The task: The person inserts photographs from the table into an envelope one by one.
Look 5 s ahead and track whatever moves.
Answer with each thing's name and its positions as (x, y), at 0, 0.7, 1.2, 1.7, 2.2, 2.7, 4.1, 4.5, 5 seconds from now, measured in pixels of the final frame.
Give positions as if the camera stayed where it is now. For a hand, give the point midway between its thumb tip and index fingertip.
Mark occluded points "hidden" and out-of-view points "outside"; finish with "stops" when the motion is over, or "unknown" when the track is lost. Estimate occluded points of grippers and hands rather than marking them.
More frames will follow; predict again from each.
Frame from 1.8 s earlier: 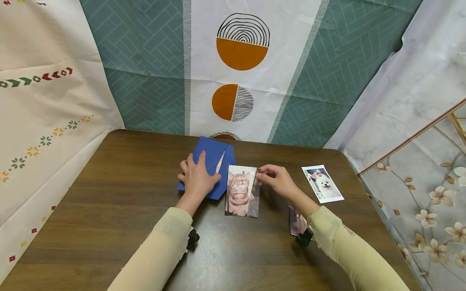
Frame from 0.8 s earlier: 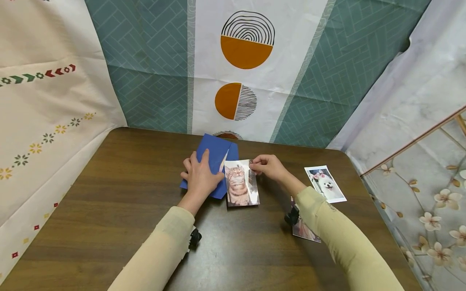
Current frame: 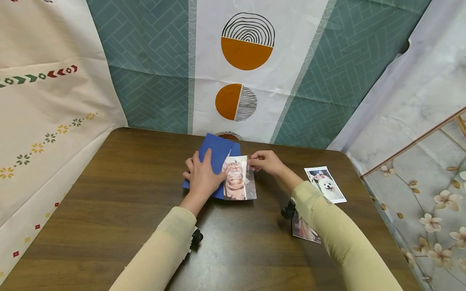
ginger cat photo: (239, 178) (232, 169) (231, 169) (231, 169) (229, 163) stops
right hand: (247, 163) (243, 156) (239, 153) (240, 154) (235, 153) (232, 152) (232, 149) stops

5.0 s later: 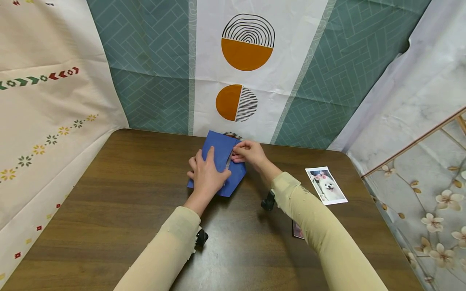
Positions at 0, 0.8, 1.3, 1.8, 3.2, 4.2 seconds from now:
purple photo of a woman in a dress: (298, 229) (298, 229) (298, 229) (298, 229) (305, 216) (300, 213)
right hand: (231, 149) (251, 152) (271, 162) (285, 175) (296, 208) (299, 201)

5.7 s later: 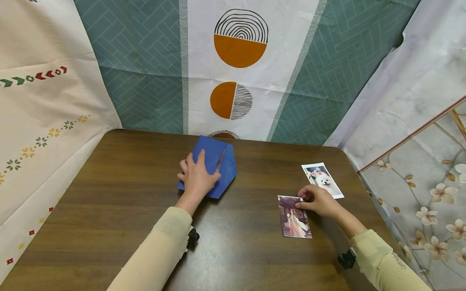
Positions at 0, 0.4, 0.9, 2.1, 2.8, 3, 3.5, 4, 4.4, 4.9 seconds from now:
purple photo of a woman in a dress: (294, 217) (294, 217) (293, 213) (255, 180) (241, 177) (240, 177) (239, 174) (236, 170) (234, 168) (233, 168)
right hand: (296, 202) (296, 203) (296, 201) (262, 168) (246, 165) (244, 165) (243, 162) (242, 160) (238, 159) (240, 155)

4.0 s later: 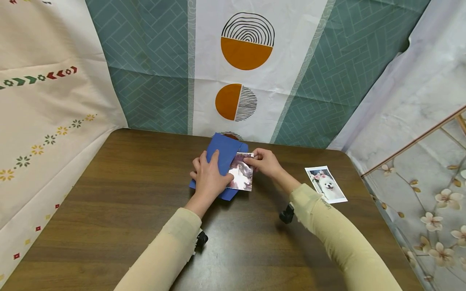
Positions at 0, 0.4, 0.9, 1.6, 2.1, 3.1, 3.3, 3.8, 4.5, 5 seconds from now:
purple photo of a woman in a dress: (240, 171) (238, 169) (237, 169) (237, 166) (237, 164) (236, 163) (236, 163) (233, 162) (234, 162) hidden
right hand: (246, 161) (242, 160) (244, 156) (244, 154) (241, 153) (239, 151) (240, 149) (239, 147) (241, 148) (252, 149)

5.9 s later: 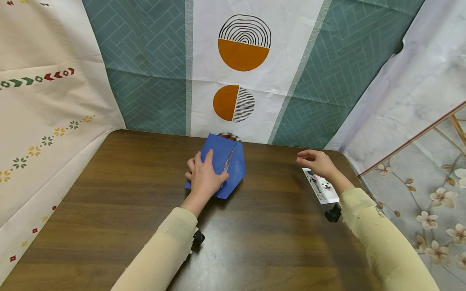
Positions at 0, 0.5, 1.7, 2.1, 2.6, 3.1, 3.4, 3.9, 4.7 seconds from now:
white dog photo: (323, 185) (323, 185) (322, 186) (313, 188) (306, 193) stops
right hand: (296, 158) (312, 165) (315, 175) (308, 178) (303, 181) (312, 170) (310, 172) (306, 176) (306, 180)

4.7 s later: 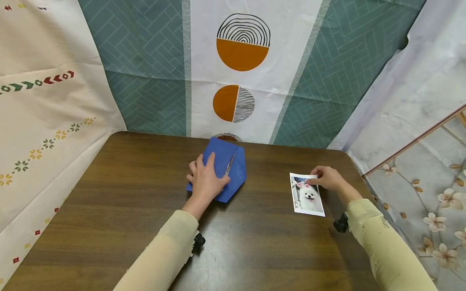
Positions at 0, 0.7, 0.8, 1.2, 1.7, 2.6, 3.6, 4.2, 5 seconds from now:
white dog photo: (307, 194) (297, 187) (293, 185) (278, 182) (263, 181) (250, 179) (243, 173) (240, 172) (238, 171)
right hand: (308, 180) (298, 170) (296, 168) (281, 164) (265, 163) (251, 160) (247, 155) (244, 157) (247, 154)

